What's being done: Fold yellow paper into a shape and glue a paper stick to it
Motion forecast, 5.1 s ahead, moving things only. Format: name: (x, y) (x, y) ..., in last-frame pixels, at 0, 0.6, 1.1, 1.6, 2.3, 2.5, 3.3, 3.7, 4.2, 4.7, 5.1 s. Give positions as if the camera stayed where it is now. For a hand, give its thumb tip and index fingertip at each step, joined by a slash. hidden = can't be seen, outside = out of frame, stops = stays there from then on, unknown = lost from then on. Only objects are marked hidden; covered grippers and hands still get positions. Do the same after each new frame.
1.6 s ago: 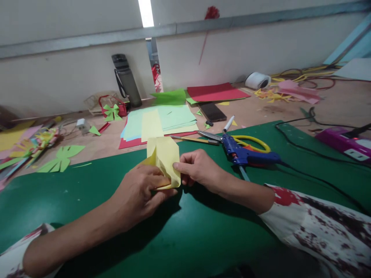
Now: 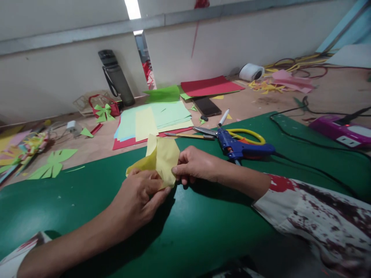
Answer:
folded yellow paper: (160, 159) (160, 162) (158, 162) (153, 154) (154, 149) (151, 153) (160, 161) (162, 165) (156, 164) (156, 152) (153, 160)
left hand: (168, 188)/(157, 205) (168, 191)/(165, 204) (172, 189)/(168, 199) (171, 182)/(171, 160) (127, 180)/(121, 128) (124, 172)/(126, 118) (145, 156)/(150, 138) (149, 156)/(153, 139) (145, 154)/(151, 135) (148, 159)/(143, 127) (161, 183)/(165, 145)
right hand: (175, 174)/(178, 178) (174, 183)/(173, 170) (176, 172)/(169, 140) (171, 183)/(163, 176) (170, 153)/(172, 149) (171, 145)/(165, 138) (173, 142)/(159, 142) (171, 140)/(159, 142) (162, 142)/(152, 140) (169, 150)/(158, 142) (162, 167)/(149, 159)

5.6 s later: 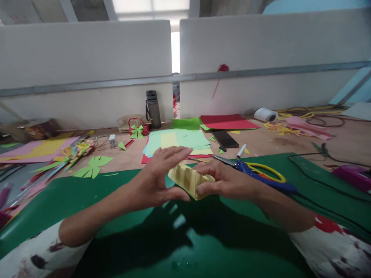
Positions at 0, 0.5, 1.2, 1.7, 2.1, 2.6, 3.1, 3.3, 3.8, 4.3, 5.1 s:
folded yellow paper: (190, 180) (183, 185) (177, 182) (175, 181) (174, 179) (173, 179) (174, 185) (171, 182) (171, 191) (178, 189) (178, 187)
left hand: (191, 199)/(195, 153) (183, 203)/(180, 210) (186, 211)/(184, 217) (180, 209)/(179, 219) (180, 208)/(177, 217) (183, 208)/(181, 218) (173, 201)/(175, 204) (168, 202)/(172, 198) (152, 187)/(156, 182) (156, 180)/(160, 177) (159, 209)/(167, 209)
right hand: (195, 192)/(196, 193) (197, 190)/(187, 188) (190, 201)/(191, 204) (190, 200)/(191, 203) (190, 200)/(193, 203) (192, 199)/(196, 205) (194, 195)/(195, 200) (190, 190)/(188, 189) (193, 195)/(196, 199) (192, 191)/(205, 196) (199, 203)/(200, 206)

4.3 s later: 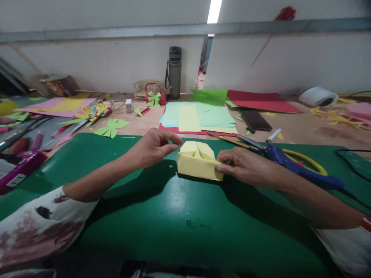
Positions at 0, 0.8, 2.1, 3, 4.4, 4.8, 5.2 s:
folded yellow paper: (199, 161) (198, 160) (196, 163) (198, 154) (202, 170) (216, 149) (211, 153)
left hand: (178, 148)/(182, 147) (177, 176)/(184, 178) (190, 181)/(187, 162) (183, 145)/(185, 144) (198, 165)/(198, 163) (190, 158)/(189, 147) (196, 163)/(194, 156)
right hand: (215, 166)/(230, 173) (218, 178)/(219, 181) (214, 182)/(204, 160) (214, 172)/(206, 158) (211, 167)/(210, 169) (222, 145)/(216, 145) (219, 149)/(212, 146)

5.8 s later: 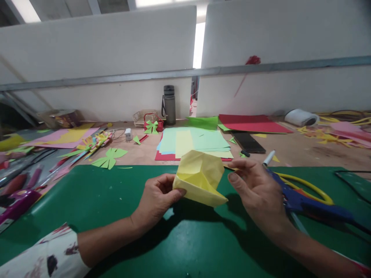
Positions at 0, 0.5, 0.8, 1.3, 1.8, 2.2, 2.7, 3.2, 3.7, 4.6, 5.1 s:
folded yellow paper: (199, 178) (204, 180) (199, 184) (199, 184) (197, 187) (198, 187) (197, 185) (196, 183) (194, 183) (198, 185) (200, 186)
left hand: (187, 192)/(185, 185) (185, 190)/(183, 178) (188, 188)/(193, 194) (189, 195)/(187, 211) (191, 202)/(190, 220) (191, 203)/(189, 220) (189, 205)/(190, 219) (188, 206)/(192, 219) (188, 214)/(196, 216) (193, 198)/(192, 214) (191, 199)/(186, 219)
right hand: (226, 174)/(227, 167) (208, 196)/(208, 206) (207, 197)/(206, 209) (199, 208)/(204, 219) (193, 216)/(195, 225) (196, 213)/(204, 229) (197, 213)/(198, 223) (201, 208)/(191, 208) (200, 205)/(191, 206) (201, 212)/(207, 227) (200, 215)/(205, 227)

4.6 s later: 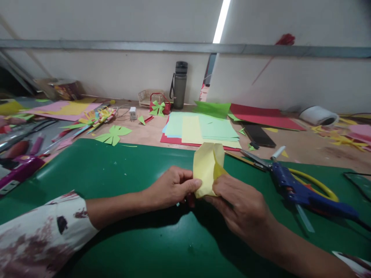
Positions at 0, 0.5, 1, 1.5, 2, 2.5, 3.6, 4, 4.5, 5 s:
folded yellow paper: (209, 169) (211, 170) (213, 171) (212, 169) (212, 169) (212, 167) (211, 166) (214, 169) (212, 171) (196, 158)
left hand: (203, 181)/(199, 196) (200, 182)/(193, 199) (200, 188)/(194, 197) (198, 191)/(199, 199) (195, 193)/(202, 198) (198, 201)/(199, 205) (198, 188)/(197, 197) (200, 186)/(204, 197) (199, 186)/(199, 198) (186, 163)/(183, 177)
right hand: (211, 194)/(216, 209) (210, 197)/(214, 209) (210, 196)/(212, 207) (210, 193)/(205, 198) (209, 192)/(210, 202) (208, 191)/(207, 197) (210, 187)/(203, 189) (208, 187)/(207, 196) (211, 185)/(210, 194) (245, 174)/(240, 160)

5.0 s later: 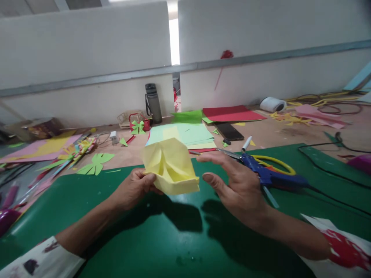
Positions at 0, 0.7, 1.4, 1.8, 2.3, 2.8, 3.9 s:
folded yellow paper: (170, 168) (177, 183) (182, 177) (181, 177) (183, 171) (183, 178) (178, 179)
left hand: (161, 175)/(162, 188) (164, 184)/(170, 183) (166, 185)/(167, 180) (164, 178)/(165, 180) (177, 196)/(173, 181) (187, 200)/(187, 207) (178, 195)/(185, 193)
right hand: (201, 173)/(196, 163) (201, 190)/(202, 187) (194, 182)/(191, 171) (191, 181)/(188, 170) (197, 177)/(192, 164) (200, 178)/(196, 168) (193, 197)/(202, 212)

